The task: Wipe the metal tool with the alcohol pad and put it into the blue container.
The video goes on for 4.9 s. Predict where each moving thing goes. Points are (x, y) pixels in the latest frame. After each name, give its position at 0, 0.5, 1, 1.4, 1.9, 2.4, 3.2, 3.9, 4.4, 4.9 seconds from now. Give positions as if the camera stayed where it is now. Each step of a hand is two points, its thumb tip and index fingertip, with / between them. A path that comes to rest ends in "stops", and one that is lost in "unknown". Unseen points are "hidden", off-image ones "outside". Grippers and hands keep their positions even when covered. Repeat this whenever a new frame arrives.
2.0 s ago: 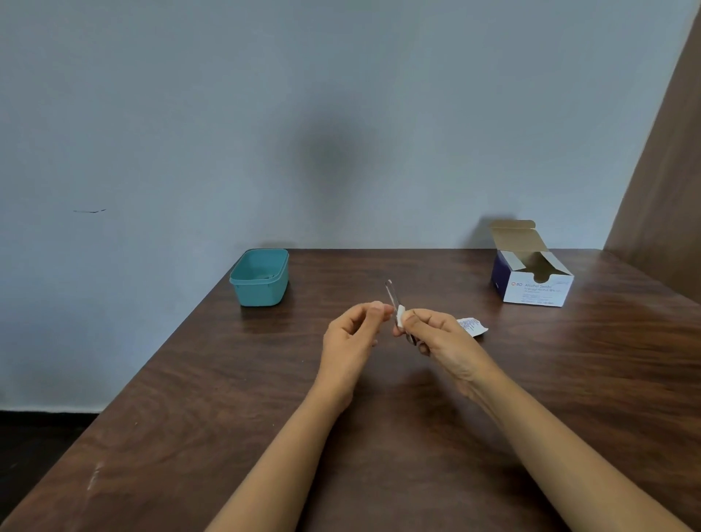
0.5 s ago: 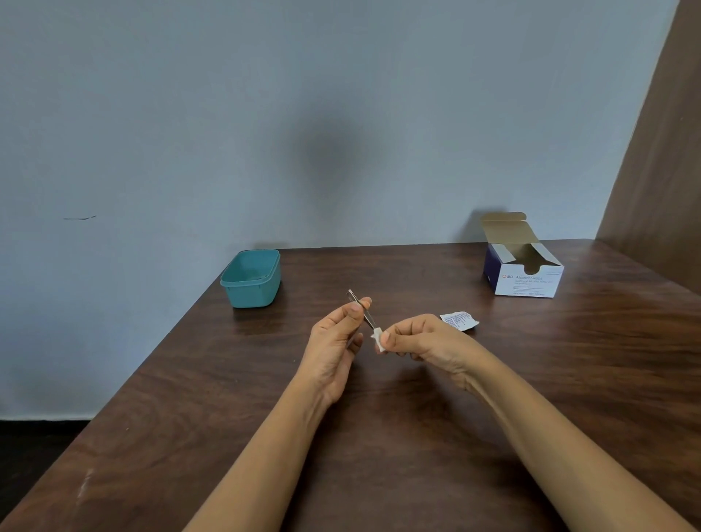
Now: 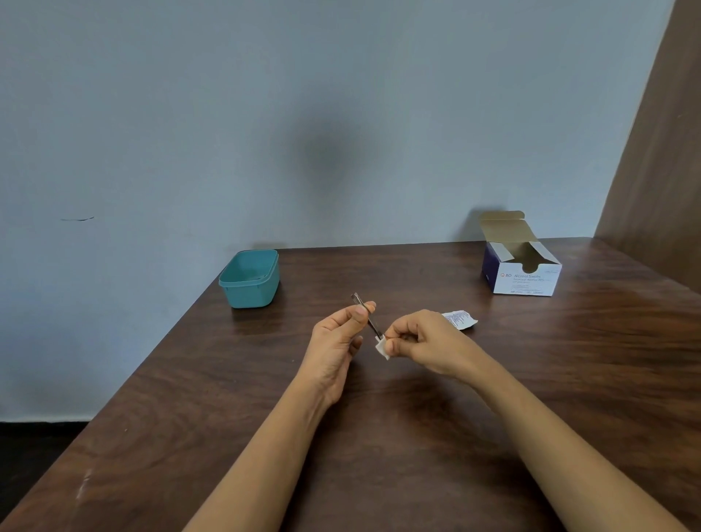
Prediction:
metal tweezers: (369, 320) (363, 315) (363, 314) (363, 313) (378, 325) (367, 317) (373, 319) (353, 308) (362, 305) (352, 305)
white alcohol pad: (381, 347) (375, 340) (376, 335) (372, 333) (378, 324) (371, 328) (374, 328) (373, 332) (386, 310) (378, 308)
left hand: (368, 309)/(375, 303) (361, 304)/(369, 300) (357, 304)/(366, 300) (365, 303)/(372, 299) (380, 312)/(387, 310) (370, 305)/(377, 300) (375, 308)/(381, 305) (351, 303)/(355, 296) (358, 304)/(363, 296) (348, 305)/(348, 297)
right hand: (385, 347)/(385, 356) (373, 342)/(375, 356) (377, 334)/(375, 350) (372, 331)/(369, 344) (374, 323)/(367, 334) (368, 329)/(362, 335) (367, 322)/(367, 345) (369, 329)/(369, 342) (381, 311)/(378, 317) (373, 309)/(365, 312)

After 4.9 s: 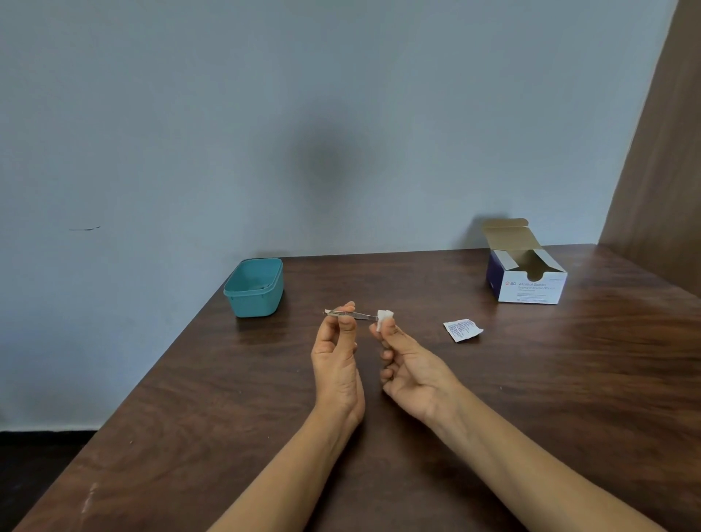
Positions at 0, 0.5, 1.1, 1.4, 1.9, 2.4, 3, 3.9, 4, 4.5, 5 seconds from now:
metal tweezers: (357, 315) (345, 310) (361, 312) (358, 311) (370, 318) (358, 311) (363, 312) (324, 304) (318, 299) (254, 248) (243, 243)
white alcohol pad: (383, 318) (379, 321) (379, 320) (383, 314) (372, 325) (371, 324) (379, 324) (358, 362) (356, 364) (345, 333) (323, 311)
left hand: (353, 315)/(353, 307) (338, 306)/(340, 298) (357, 313)/(363, 304) (353, 311)/(360, 304) (363, 315)/(372, 311) (350, 309)/(355, 303) (354, 311)/(360, 304) (316, 296)/(317, 293) (308, 290)/(309, 286) (255, 225)/(256, 233) (240, 246)/(234, 252)
right hand: (379, 318)/(370, 321) (374, 325)/(372, 323) (369, 327)/(374, 322) (375, 320)/(374, 316) (366, 330)/(364, 325) (369, 326)/(369, 323) (377, 326)/(375, 325) (356, 363)/(359, 369) (354, 364)/(357, 370) (343, 332)/(346, 338) (324, 312)/(324, 316)

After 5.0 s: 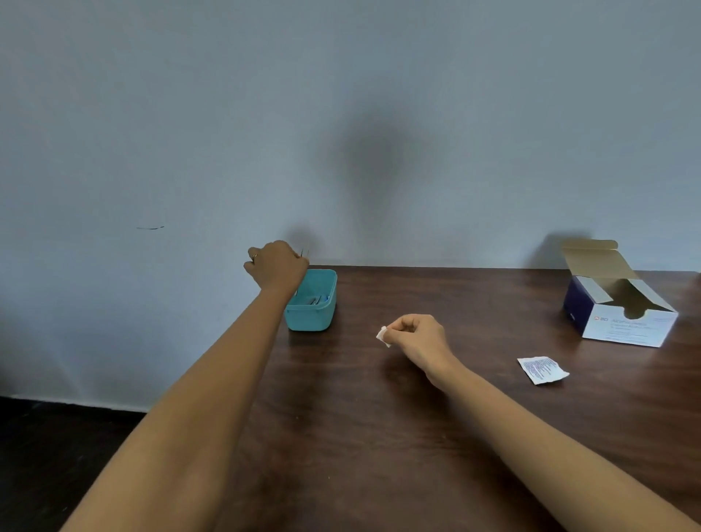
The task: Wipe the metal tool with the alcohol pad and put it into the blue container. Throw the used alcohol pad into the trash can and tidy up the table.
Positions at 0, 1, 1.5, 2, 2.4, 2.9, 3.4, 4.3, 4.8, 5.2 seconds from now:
white alcohol pad: (382, 335) (377, 334) (413, 325) (562, 341) (558, 359) (555, 356) hidden hidden hidden hidden
torn white pad wrapper: (542, 370) (542, 370) (542, 370) (542, 370) (545, 371) (548, 352) (554, 358) (548, 356) stops
left hand: (298, 258)/(291, 263) (295, 270)/(292, 265) (387, 223)/(374, 223) (493, 330)/(484, 333) (530, 356)/(510, 347) (539, 352)/(538, 344) (554, 345)/(551, 346) (538, 344)/(547, 334) (535, 346)/(538, 337) (534, 341)/(541, 328)
right hand: (383, 335)/(384, 340) (376, 327)/(379, 334) (411, 326)/(411, 330) (560, 336)/(555, 347) (554, 359)/(554, 360) (553, 353)/(554, 354) (551, 348)/(559, 344) (557, 352)/(547, 344) (553, 358)/(535, 349) (551, 348)/(543, 348)

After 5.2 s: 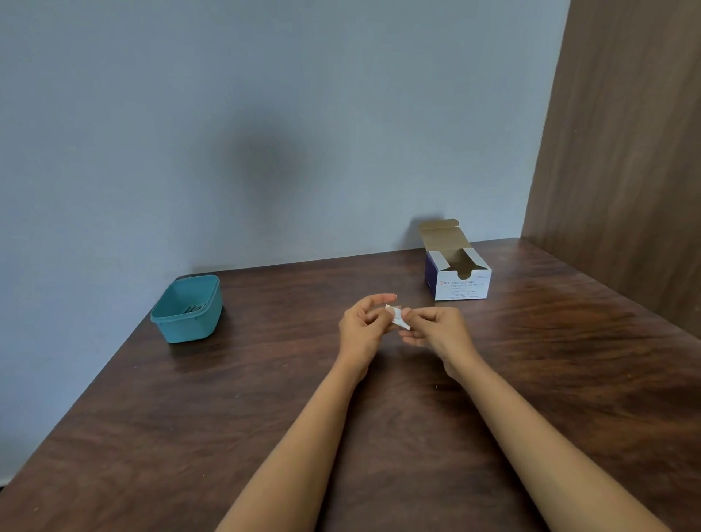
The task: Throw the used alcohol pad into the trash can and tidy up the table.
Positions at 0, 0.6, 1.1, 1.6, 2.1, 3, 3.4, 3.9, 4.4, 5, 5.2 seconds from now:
torn white pad wrapper: (398, 317) (402, 321) (408, 330) (556, 362) outside hidden hidden hidden hidden hidden hidden
left hand: (390, 310)/(394, 297) (393, 313)/(398, 307) (394, 323)/(405, 320) (478, 337)/(499, 336) outside outside outside (524, 339)/(545, 350) (435, 295)/(433, 299) (464, 282)/(419, 256) (459, 283)/(433, 258)
right hand: (403, 313)/(399, 314) (409, 314)/(404, 318) (415, 323)/(410, 325) (567, 356)/(562, 359) outside outside outside (625, 319)/(612, 318) (504, 269)/(495, 268) (496, 226)/(489, 244) (476, 247)/(472, 251)

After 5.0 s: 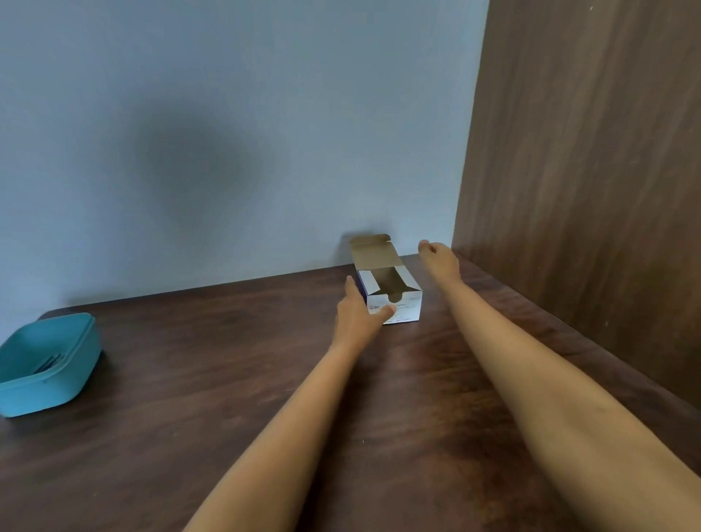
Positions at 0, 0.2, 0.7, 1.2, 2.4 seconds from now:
purple and white cardboard box: (391, 294) (391, 294) (388, 297) (382, 303) (381, 304)
left hand: (394, 307)/(348, 278) (389, 308)/(362, 280) (379, 311)/(359, 290) (369, 314)/(356, 282) (102, 354)/outside
right hand: (426, 244)/(420, 264) (408, 266)/(403, 271) (412, 256)/(389, 264) (383, 287)/(374, 283) (351, 314)/(365, 282)

